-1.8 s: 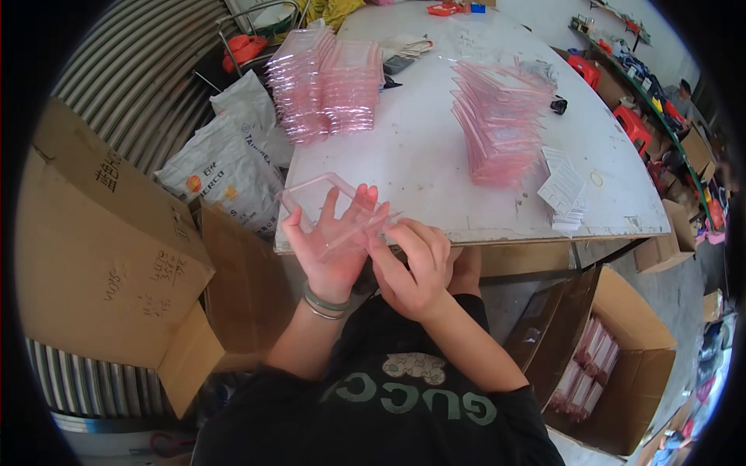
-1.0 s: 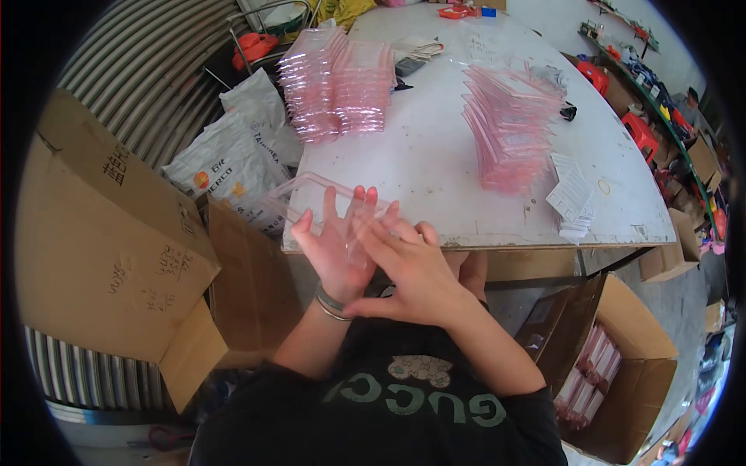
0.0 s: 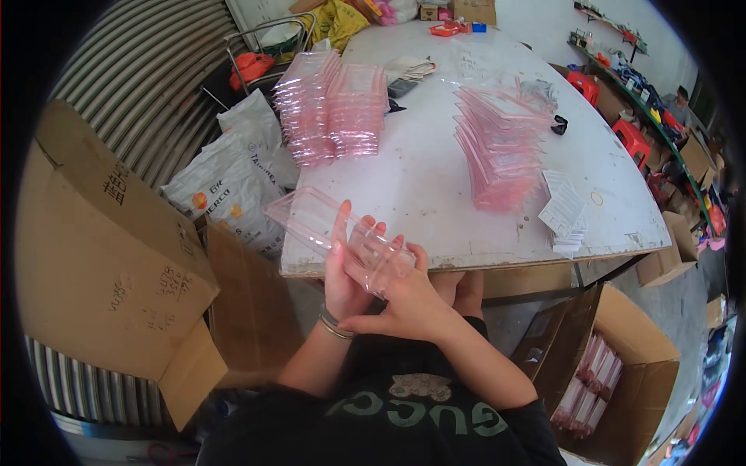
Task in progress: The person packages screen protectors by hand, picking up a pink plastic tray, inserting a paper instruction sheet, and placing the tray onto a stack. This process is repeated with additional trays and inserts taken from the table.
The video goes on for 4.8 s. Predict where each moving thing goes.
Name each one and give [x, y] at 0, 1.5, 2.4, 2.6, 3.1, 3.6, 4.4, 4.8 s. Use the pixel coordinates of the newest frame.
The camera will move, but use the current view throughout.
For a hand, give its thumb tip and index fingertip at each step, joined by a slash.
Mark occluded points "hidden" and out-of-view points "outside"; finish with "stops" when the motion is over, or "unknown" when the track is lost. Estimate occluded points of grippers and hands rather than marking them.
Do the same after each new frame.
pink clear plastic tray: [340, 236] [367, 229] [359, 233] [353, 233] [362, 219] [504, 88] [508, 99] [508, 99]
pink clear plastic tray: [357, 80] [357, 80] [357, 80] [357, 80] [357, 80] [357, 80] [358, 86] [407, 245]
paper instruction sheet: [563, 206] [422, 274] [364, 233] [355, 227] [365, 215] [505, 87] [508, 98] [508, 98]
left hand: [323, 240]/[349, 204] [322, 212]/[383, 206] [334, 264]/[391, 220] [332, 288]/[391, 223] [336, 261]/[383, 213] [367, 234]/[390, 224] [352, 82]/[355, 75] [405, 323]/[414, 284]
right hand: [350, 330]/[343, 255] [471, 297]/[465, 280] [415, 296]/[413, 267] [404, 289]/[403, 269] [416, 292]/[403, 254] [534, 116]/[523, 87] [423, 329]/[422, 318] [437, 273]/[426, 247]

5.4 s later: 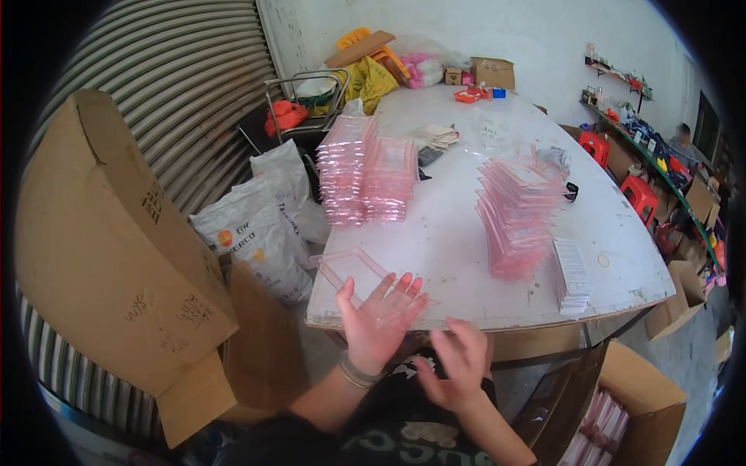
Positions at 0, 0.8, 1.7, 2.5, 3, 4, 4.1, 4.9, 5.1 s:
pink clear plastic tray: [373, 289] [368, 300] [370, 303] [377, 287] [375, 289] [342, 280] [353, 284] [376, 281] [371, 280]
paper instruction sheet: [572, 268] [572, 268] [572, 268] [572, 268] [572, 268] [572, 268] [571, 269] [440, 344] [431, 335]
left hand: [347, 277]/[394, 276] [348, 288]/[392, 284] [352, 294]/[397, 286] [367, 291]/[403, 270] [354, 293]/[401, 266] [327, 275]/[365, 266] [337, 279]/[376, 271] [345, 271]/[402, 267] [339, 273]/[400, 269]
right hand: [423, 356]/[439, 329] [409, 367]/[418, 333] [401, 387]/[405, 330] [380, 388]/[385, 316] [375, 387]/[381, 313] [571, 286]/[580, 252] [575, 293]/[578, 272] [504, 362]/[505, 352] [479, 359]/[482, 346]

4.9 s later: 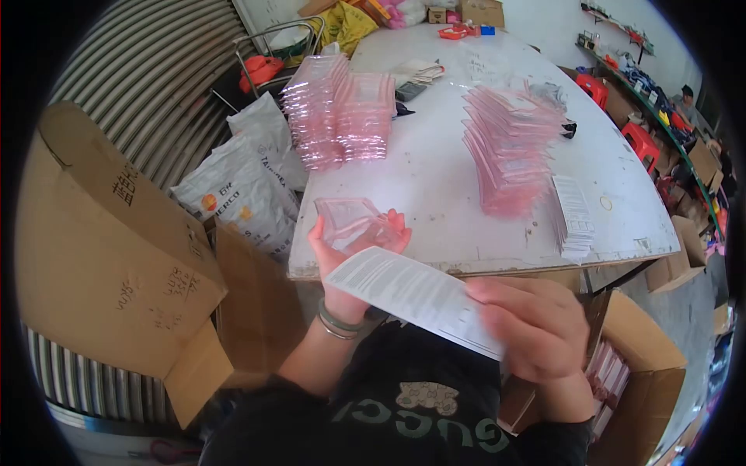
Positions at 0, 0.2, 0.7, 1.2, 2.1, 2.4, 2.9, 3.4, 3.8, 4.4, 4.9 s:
pink clear plastic tray: [353, 225] [347, 224] [360, 235] [361, 248] [505, 82] [518, 100] stops
pink clear plastic tray: [367, 91] [367, 91] [367, 91] [367, 91] [367, 91] [367, 91] [390, 118] [362, 257] [358, 243] [350, 257] [336, 252]
paper instruction sheet: [417, 297] [409, 285] [373, 258] [363, 244] [505, 82] [518, 98] stops
left hand: [312, 217]/[377, 207] [305, 220]/[373, 208] [323, 246]/[389, 217] [341, 275]/[390, 234] [386, 257]/[397, 236] [373, 141]/[371, 111] [389, 159]/[396, 151] [348, 280]/[395, 240] [326, 255]/[376, 214] [313, 248]/[363, 235] [315, 251]/[348, 220]
right hand: [495, 322]/[496, 310] [466, 315]/[467, 301] [414, 303]/[412, 279] [403, 295]/[401, 278] [554, 110]/[538, 80] [509, 217]/[501, 180] [477, 263]/[476, 231] [417, 269]/[409, 246] [418, 271]/[424, 250] [373, 321]/[385, 282] [362, 351]/[359, 272]

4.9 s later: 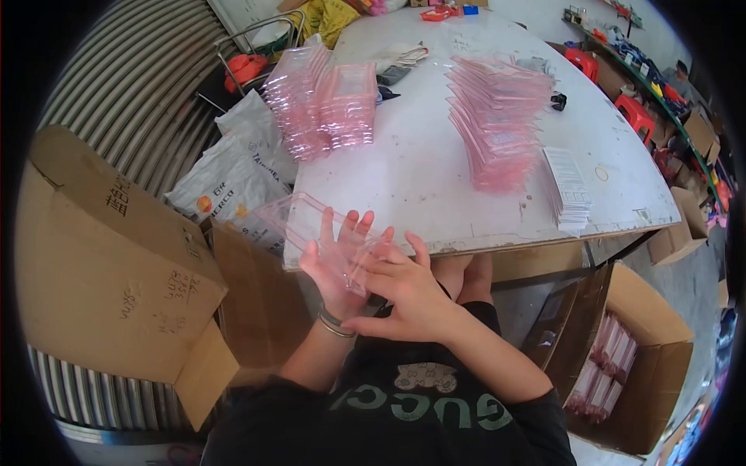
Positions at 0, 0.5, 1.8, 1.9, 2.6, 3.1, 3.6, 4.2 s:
pink clear plastic tray: [326, 239] [334, 234] [333, 217] [333, 217] [349, 217] [342, 214] [338, 219] [335, 235]
paper instruction sheet: [567, 178] [567, 178] [567, 178] [558, 176] [425, 270] [392, 262] [351, 232] [339, 229]
left hand: [302, 239]/[335, 206] [300, 247]/[353, 197] [295, 207]/[356, 197] [295, 207]/[357, 196] [311, 209]/[364, 197] [303, 213]/[360, 192] [298, 234]/[358, 191] [319, 290]/[375, 203]
right hand: [357, 336]/[348, 257] [356, 338]/[341, 270] [570, 212]/[566, 186] [572, 208]/[568, 182] [500, 286]/[494, 268] [449, 296]/[443, 271] [402, 286]/[397, 255] [392, 294]/[392, 272]

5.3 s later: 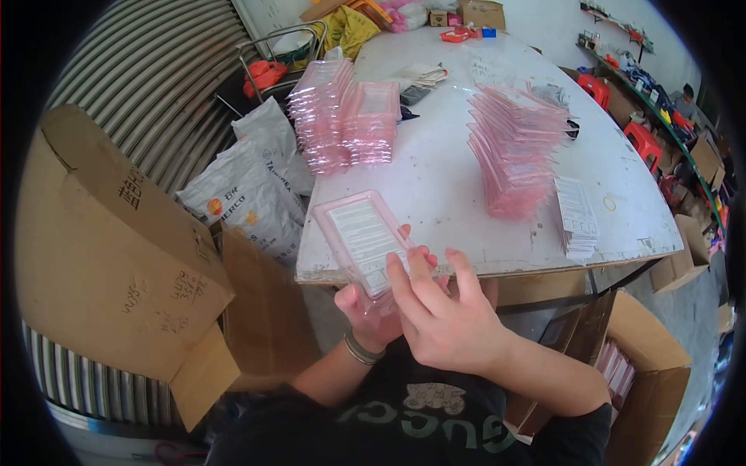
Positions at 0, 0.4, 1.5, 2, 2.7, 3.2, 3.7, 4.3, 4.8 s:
pink clear plastic tray: [367, 248] [356, 245] [503, 68] [523, 98] stops
pink clear plastic tray: hidden hidden hidden [378, 102] [397, 225] [413, 209] [428, 208] [361, 227] [353, 237]
pink clear plastic tray: hidden hidden hidden [380, 105] [397, 229] [401, 215] [349, 219] [348, 210] [348, 210]
paper instruction sheet: [368, 243] [357, 241] [506, 67] [523, 97] stops
left hand: [331, 291]/[396, 225] [338, 294]/[385, 223] [396, 224]/[390, 176] [368, 116]/[373, 108] [359, 217]/[404, 210] [350, 204]/[367, 203] [329, 217]/[319, 208] [313, 221]/[362, 211] [320, 232]/[366, 218]
right hand: [412, 314]/[415, 292] [406, 301]/[407, 280] [564, 120]/[544, 86] [554, 228]/[557, 178] [432, 250]/[425, 232] [437, 231]/[438, 217] [450, 232]/[445, 222] [390, 282]/[396, 255] [402, 263]/[403, 249]

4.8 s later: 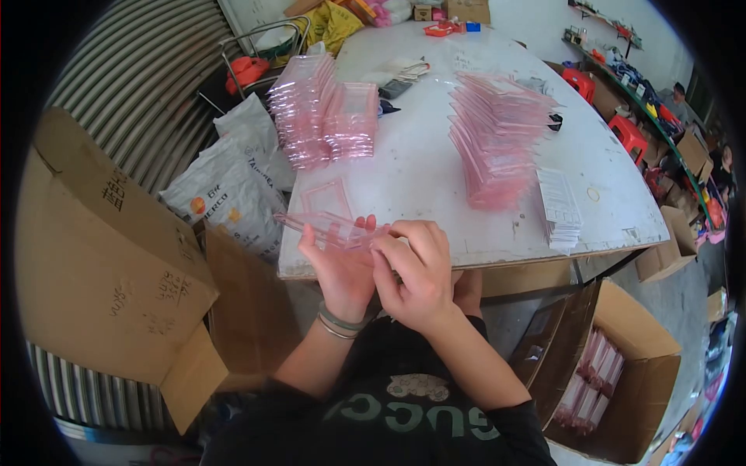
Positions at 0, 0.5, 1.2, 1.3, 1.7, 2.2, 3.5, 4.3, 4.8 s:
pink clear plastic tray: [332, 231] [332, 234] [318, 227] [317, 226] [330, 217] [307, 217] [350, 220] [357, 230] [363, 224]
paper instruction sheet: [559, 199] [559, 199] [559, 199] [559, 199] [559, 199] [559, 199] [413, 268] [359, 227] [365, 220]
left hand: [300, 226]/[346, 211] [293, 234]/[337, 212] [292, 235]/[328, 199] [290, 235]/[325, 198] [311, 223]/[351, 205] [271, 213]/[319, 197] [317, 216]/[374, 200] [339, 259]/[387, 213] [332, 249]/[376, 214]
right hand: [381, 255]/[382, 241] [355, 316]/[360, 253] [327, 322]/[328, 236] [327, 333]/[317, 252] [329, 309]/[335, 241] [564, 224]/[574, 191] [464, 306]/[468, 286] [404, 276]/[412, 255] [404, 276]/[408, 252]

